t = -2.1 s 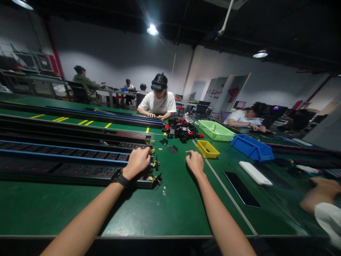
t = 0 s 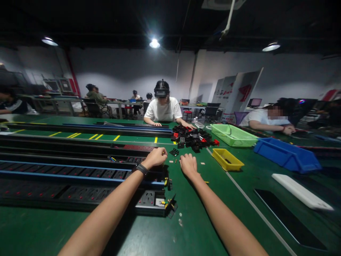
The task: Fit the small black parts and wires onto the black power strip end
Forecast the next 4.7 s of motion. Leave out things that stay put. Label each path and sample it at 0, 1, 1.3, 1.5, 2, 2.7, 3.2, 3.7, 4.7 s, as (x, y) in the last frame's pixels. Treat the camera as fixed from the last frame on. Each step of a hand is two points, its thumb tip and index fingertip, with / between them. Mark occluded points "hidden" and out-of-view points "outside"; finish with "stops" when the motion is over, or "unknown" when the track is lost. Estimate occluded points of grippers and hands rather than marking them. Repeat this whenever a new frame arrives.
left hand: (164, 157)/(166, 157) (170, 158)/(169, 158) (162, 158)/(160, 158) (161, 160)/(160, 160) (161, 161)/(161, 161) (162, 161)/(161, 162) (165, 161)/(164, 161) stops
right hand: (180, 160)/(180, 161) (166, 156)/(171, 154) (166, 161)/(168, 161) (165, 164)/(167, 164) (164, 164)/(167, 166) (165, 163)/(164, 166) (178, 162)/(173, 160) (186, 159)/(188, 159) unknown

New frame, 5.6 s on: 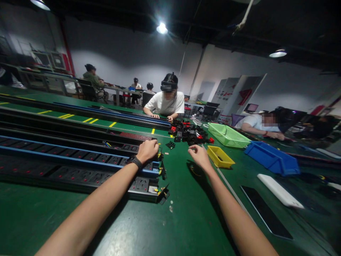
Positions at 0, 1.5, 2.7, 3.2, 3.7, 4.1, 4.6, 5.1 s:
yellow-green wire: (192, 150) (159, 144) (163, 147) (163, 147) (163, 148) (162, 147) (160, 147) (163, 149)
right hand: (189, 151)/(188, 150) (161, 146)/(160, 146) (173, 145)/(173, 146) (168, 146)/(168, 149) (166, 145)/(166, 149) (166, 146)/(166, 150) (161, 146)/(161, 145) (167, 151)/(166, 148)

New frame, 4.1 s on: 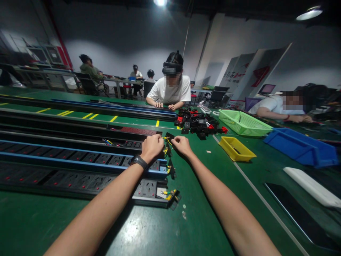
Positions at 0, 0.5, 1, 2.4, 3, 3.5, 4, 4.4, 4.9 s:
flat black plastic plate: (172, 170) (172, 170) (172, 170) (199, 162) (215, 161) stops
black end cap with terminal block: (174, 198) (174, 198) (174, 198) (174, 198) (174, 198) (191, 176) (203, 160) stops
left hand: (160, 139)/(162, 143) (159, 139)/(161, 142) (161, 141)/(162, 143) (150, 162)/(152, 164) (154, 170)/(155, 171) stops
right hand: (172, 140)/(172, 144) (167, 140)/(167, 138) (174, 145)/(172, 142) (201, 162)/(200, 155) (192, 171)/(188, 164) (195, 176)/(198, 178) (182, 177)/(182, 179) (173, 204)/(168, 192) (173, 205)/(169, 197)

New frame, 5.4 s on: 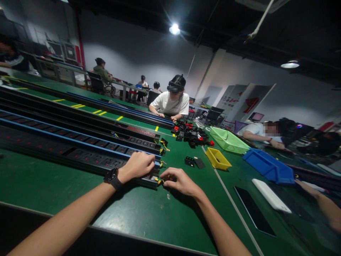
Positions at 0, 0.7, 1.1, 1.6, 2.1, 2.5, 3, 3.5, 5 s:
yellow-green wire: hidden hidden hidden hidden (161, 164) (160, 163) (159, 163) (159, 163) (196, 168)
right hand: (164, 184)/(160, 179) (165, 183)/(158, 181) (170, 172)/(165, 172) (173, 165)/(171, 163) (166, 165)/(165, 160) (163, 164)/(162, 161) (161, 163)/(160, 162) (160, 163)/(158, 163) (163, 148)/(161, 146)

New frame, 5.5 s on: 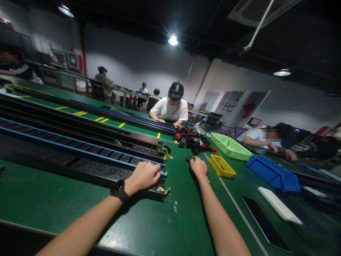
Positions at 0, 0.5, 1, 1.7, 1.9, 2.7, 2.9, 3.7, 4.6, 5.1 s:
yellow-green wire: (168, 154) (166, 150) (165, 149) (167, 153) (168, 151) (166, 151) (165, 149) (183, 156) stops
right hand: (193, 160)/(192, 159) (170, 153)/(170, 154) (165, 154)/(165, 155) (177, 152)/(177, 151) (172, 149)/(173, 151) (168, 153)/(167, 154) (166, 151)/(165, 151) (203, 163)/(202, 162) (212, 174)/(213, 171) (211, 175)/(211, 172)

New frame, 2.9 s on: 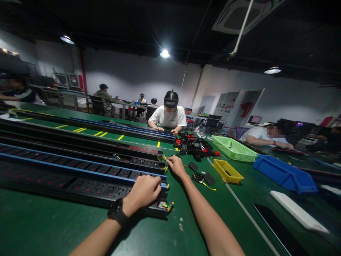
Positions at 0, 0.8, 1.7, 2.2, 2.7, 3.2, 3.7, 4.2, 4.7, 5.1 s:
yellow-green wire: (166, 159) (185, 164) stops
right hand: (167, 160)/(166, 161) (207, 170)/(206, 169) (219, 182)/(219, 178) (218, 183)/(218, 180) (219, 182)/(218, 179) (195, 179)/(191, 177) (190, 182)/(189, 178) (182, 192)/(177, 190) (170, 196)/(170, 194) (171, 196)/(170, 195)

